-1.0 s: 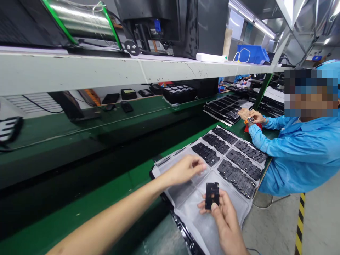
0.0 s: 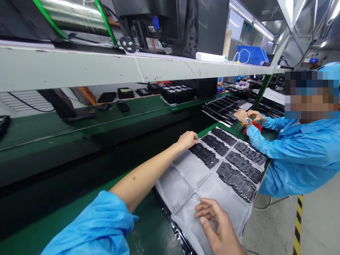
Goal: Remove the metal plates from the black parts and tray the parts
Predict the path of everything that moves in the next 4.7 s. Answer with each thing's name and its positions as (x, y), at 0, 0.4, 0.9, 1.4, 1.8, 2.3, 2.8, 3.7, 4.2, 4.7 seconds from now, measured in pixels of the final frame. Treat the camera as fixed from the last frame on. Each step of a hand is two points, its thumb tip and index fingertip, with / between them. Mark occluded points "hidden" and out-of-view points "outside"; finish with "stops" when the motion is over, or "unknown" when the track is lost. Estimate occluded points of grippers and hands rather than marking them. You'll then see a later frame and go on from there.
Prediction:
left hand: (199, 142)/(198, 138) (199, 146)/(197, 143) (141, 159)/(138, 162) (70, 212)/(63, 206) (31, 248)/(59, 233) outside outside (111, 215)/(108, 205) (122, 178)/(127, 177) outside
right hand: (201, 219)/(200, 204) (200, 225)/(196, 215) outside unknown

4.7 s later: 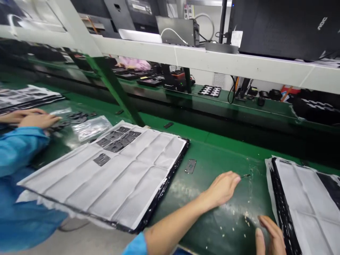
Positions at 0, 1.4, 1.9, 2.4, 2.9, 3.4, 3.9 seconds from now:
black plastic part: (244, 176) (225, 206) (223, 197) (229, 206) (229, 211) (228, 218) (231, 224)
flat dark gray plate: (190, 166) (205, 165) (208, 173) stops
left hand: (238, 176)/(238, 187) (208, 170)/(207, 164) (219, 191)/(220, 195) (216, 198)/(215, 199) (188, 144)/(187, 140) (204, 163)/(202, 156) (233, 228)/(223, 237)

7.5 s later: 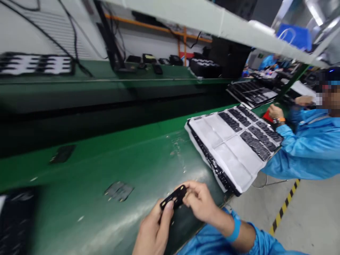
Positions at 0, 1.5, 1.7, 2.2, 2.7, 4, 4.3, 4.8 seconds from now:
black plastic part: (174, 198) (172, 202) (170, 205) (171, 206) (172, 204) (175, 202) stops
right hand: (183, 198)/(175, 198) (179, 196)/(178, 205) (178, 200)/(174, 209) (179, 201)/(177, 213) (180, 201)/(178, 211) (184, 200)/(173, 205) (185, 199)/(174, 204) (185, 198)/(175, 202)

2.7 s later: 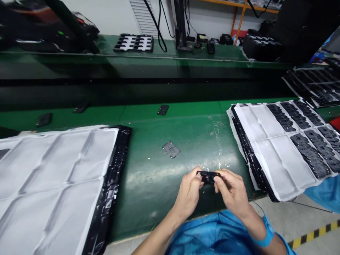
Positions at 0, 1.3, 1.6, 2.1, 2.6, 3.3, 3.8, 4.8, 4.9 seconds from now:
black plastic part: (208, 176) (211, 175) (211, 175) (212, 174) (211, 175) (215, 170) (198, 174) (202, 182) (203, 182)
left hand: (201, 173)/(198, 184) (203, 170)/(202, 185) (203, 174)/(203, 185) (204, 170)/(204, 184) (204, 170)/(203, 181) (204, 185)/(206, 193) (191, 184)/(194, 175) (197, 183)/(202, 198) (197, 184)/(200, 201)
right hand: (216, 177)/(213, 185) (219, 178)/(210, 177) (220, 178)/(211, 177) (221, 176)/(212, 176) (219, 177)/(211, 179) (221, 169)/(218, 175) (205, 174)/(203, 179) (210, 176)/(203, 178) (210, 176)/(202, 178)

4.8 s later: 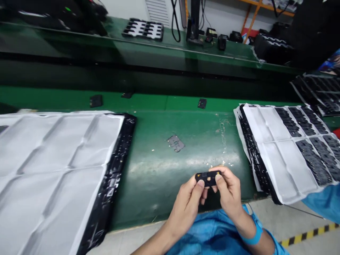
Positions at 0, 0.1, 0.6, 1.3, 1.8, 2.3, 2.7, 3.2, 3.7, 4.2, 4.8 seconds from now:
black plastic part: (208, 178) (209, 179) (209, 180) (204, 182) (205, 184) (205, 184) (201, 185) (203, 185) (204, 187) (191, 188) (165, 144)
left hand: (204, 179)/(207, 195) (204, 180)/(205, 197) (205, 183)/(206, 198) (197, 176)/(199, 192) (198, 178)/(199, 194) (197, 178)/(199, 195) (195, 176)/(196, 192) (197, 182)/(199, 199) (195, 180)/(196, 198) (183, 182)/(183, 191) (170, 143)/(166, 142)
right hand: (217, 174)/(209, 175) (217, 173)/(208, 175) (218, 174)/(208, 178) (214, 176)/(205, 178) (215, 179)/(205, 180) (215, 178)/(205, 180) (211, 186)/(201, 181) (212, 179)/(204, 181) (212, 178)/(203, 183) (202, 184)/(197, 180) (203, 183)/(196, 181)

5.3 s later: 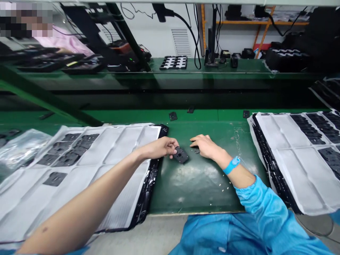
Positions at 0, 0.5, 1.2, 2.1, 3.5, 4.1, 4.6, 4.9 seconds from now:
black plastic part: (181, 155) (199, 149) (203, 146) stops
black plastic part: (191, 110) (191, 110) (191, 110) (200, 98) (241, 174) (232, 172) (234, 168) (233, 166)
left hand: (181, 155)/(177, 151) (199, 148)/(191, 149) (198, 172)/(191, 155) (205, 109)/(201, 106) (226, 180)/(225, 189) (224, 181)/(223, 189) (225, 179)/(223, 188) (225, 176)/(222, 185)
right hand: (200, 149)/(190, 148) (207, 143)/(206, 141) (229, 169)/(227, 156) (241, 173)/(236, 166) (238, 172)/(231, 176) (234, 176)/(228, 177) (235, 172)/(229, 177) (234, 178)/(229, 174)

